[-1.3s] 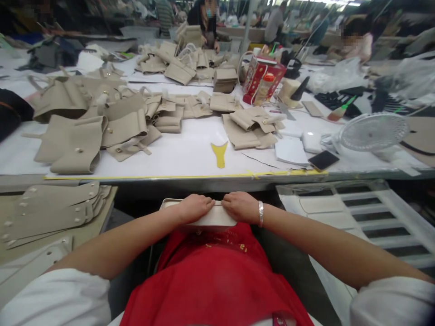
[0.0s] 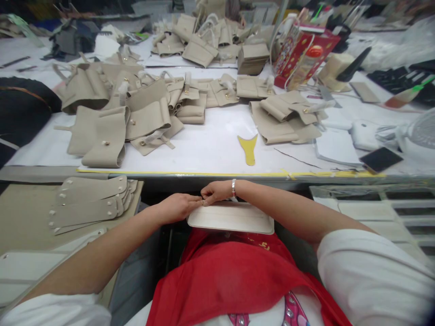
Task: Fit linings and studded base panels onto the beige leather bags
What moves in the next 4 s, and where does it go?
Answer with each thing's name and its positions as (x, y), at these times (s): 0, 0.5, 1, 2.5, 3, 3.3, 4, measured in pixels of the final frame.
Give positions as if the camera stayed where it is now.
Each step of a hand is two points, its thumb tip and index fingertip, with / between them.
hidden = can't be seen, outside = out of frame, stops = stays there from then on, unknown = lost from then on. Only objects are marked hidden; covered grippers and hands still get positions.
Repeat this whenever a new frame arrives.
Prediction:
left hand: (195, 208)/(206, 204) (235, 238)/(237, 232) (236, 239)/(239, 236) (233, 228)/(231, 228) (233, 224)/(230, 225) (223, 223)/(221, 220) (203, 218)/(200, 220)
right hand: (205, 206)/(211, 200) (262, 238)/(261, 232) (266, 242)/(262, 242) (255, 231)/(252, 247) (240, 226)/(231, 235) (234, 224)/(225, 232) (216, 221)/(208, 231)

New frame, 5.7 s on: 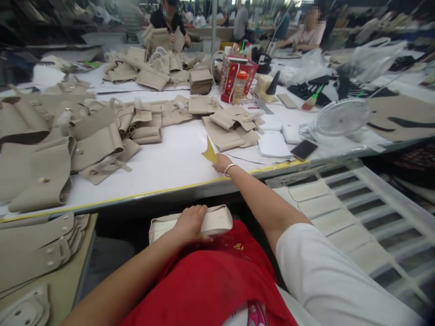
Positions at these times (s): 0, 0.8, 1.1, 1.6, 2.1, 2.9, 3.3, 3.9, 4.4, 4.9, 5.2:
beige leather bag with white lining: (190, 225) (196, 228) (200, 227) (198, 230) (195, 228) (189, 227) (188, 230) (187, 229) (185, 227) (183, 229) (186, 226)
yellow forked plastic tool: (210, 154) (232, 209) (231, 212) (231, 213) (212, 210) (257, 229) (242, 233) (238, 238) (235, 243) (247, 198) (246, 203)
left hand: (212, 240)/(208, 209) (220, 190)/(219, 198) (226, 195)/(225, 205) (217, 205)/(213, 216) (194, 210)/(194, 215) (229, 233)/(223, 208) (226, 231)/(225, 201) (224, 234)/(222, 203) (230, 212)/(227, 198) (221, 237)/(217, 210) (227, 234)/(222, 208)
right hand: (213, 162)/(214, 161) (227, 197)/(234, 202) (226, 198)/(231, 203) (219, 202)/(226, 204) (196, 203)/(204, 203) (252, 231)/(252, 231) (237, 234)/(237, 228) (229, 232)/(230, 233) (229, 229)/(228, 234) (242, 196)/(240, 193) unknown

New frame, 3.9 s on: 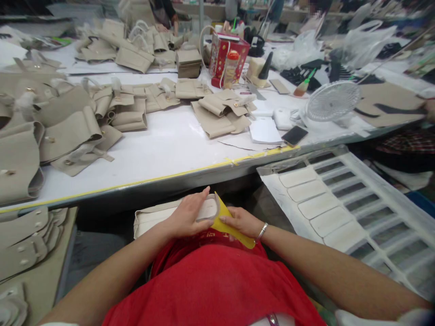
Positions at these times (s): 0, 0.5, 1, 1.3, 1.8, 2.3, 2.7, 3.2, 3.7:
yellow forked plastic tool: (228, 224) (225, 228) (237, 183) (236, 188) (234, 198) (235, 199) (246, 208) (235, 179) (210, 169)
left hand: (213, 220)/(212, 189) (220, 199)/(217, 185) (211, 224)/(206, 197) (217, 220)/(212, 195) (215, 225)/(211, 201) (218, 226)/(210, 200) (220, 221)/(214, 195) (220, 223)/(213, 194) (217, 223)/(206, 193)
right hand: (218, 217)/(220, 219) (219, 215)/(218, 221) (231, 180)/(229, 178) unknown

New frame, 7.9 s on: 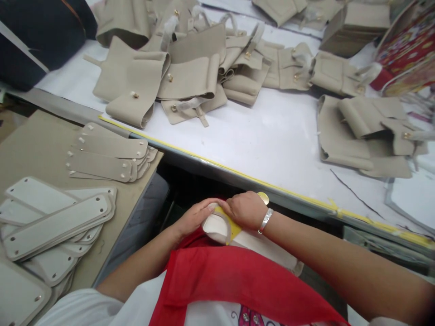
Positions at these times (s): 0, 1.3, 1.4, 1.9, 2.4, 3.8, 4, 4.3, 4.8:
beige leather bag with white lining: (250, 241) (261, 238) (261, 245) (254, 246) (260, 241) (258, 234) (254, 236) (254, 239) (257, 246)
yellow forked plastic tool: (232, 222) (252, 247) (233, 249) (211, 238) (213, 239) (198, 239) (228, 218) (278, 184) (284, 173)
left hand: (215, 206)/(223, 202) (209, 197)/(226, 201) (205, 197)/(226, 203) (194, 199)/(220, 202) (204, 201)/(222, 201) (236, 210)/(222, 207) (237, 209)/(228, 206) (208, 201)/(219, 199) (218, 214)/(223, 205)
right hand: (218, 202)/(231, 209) (258, 263)/(256, 270) (239, 266)/(240, 275) (214, 243)/(215, 262) (217, 237)/(218, 253) (211, 241)/(206, 237) unknown

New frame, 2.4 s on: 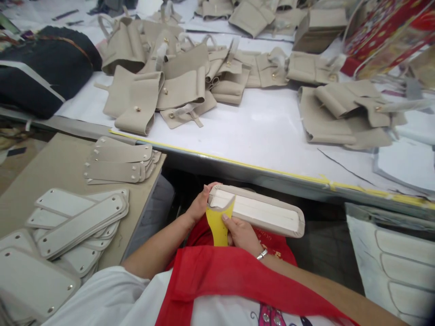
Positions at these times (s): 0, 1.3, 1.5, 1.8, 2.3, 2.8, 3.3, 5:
yellow forked plastic tool: (219, 223) (204, 225) (228, 201) (267, 164) (274, 157) stops
studded beige base panel: (83, 225) (83, 225) (83, 225) (83, 225) (83, 225) (83, 225) (83, 225) (74, 229)
left hand: (205, 184)/(222, 185) (234, 191)/(223, 192) (234, 188)/(227, 189) (209, 184)/(219, 185) (219, 194)/(223, 189) (219, 223)/(231, 190) (220, 219)/(231, 190) (121, 211)/(107, 201)
right hand: (220, 213)/(223, 228) (216, 218)/(212, 219) unknown

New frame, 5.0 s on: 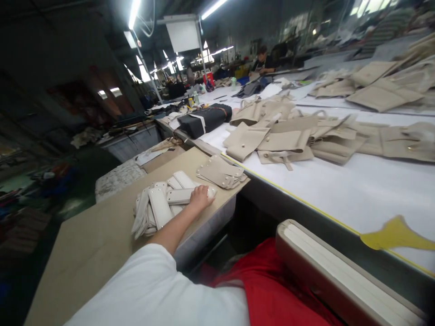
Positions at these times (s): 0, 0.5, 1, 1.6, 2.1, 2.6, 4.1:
beige leather bag with white lining: (343, 283) (343, 283) (343, 283) (343, 283) (343, 283) (343, 283) (325, 275)
studded beige base panel: (190, 195) (184, 178) (190, 160) (283, 263) (289, 260) (286, 257) (285, 256)
left hand: (214, 199)/(210, 189) (185, 166)/(187, 170) (212, 158)/(207, 145) (304, 232)/(301, 225) (304, 234)/(293, 234) (307, 236)/(294, 236) outside

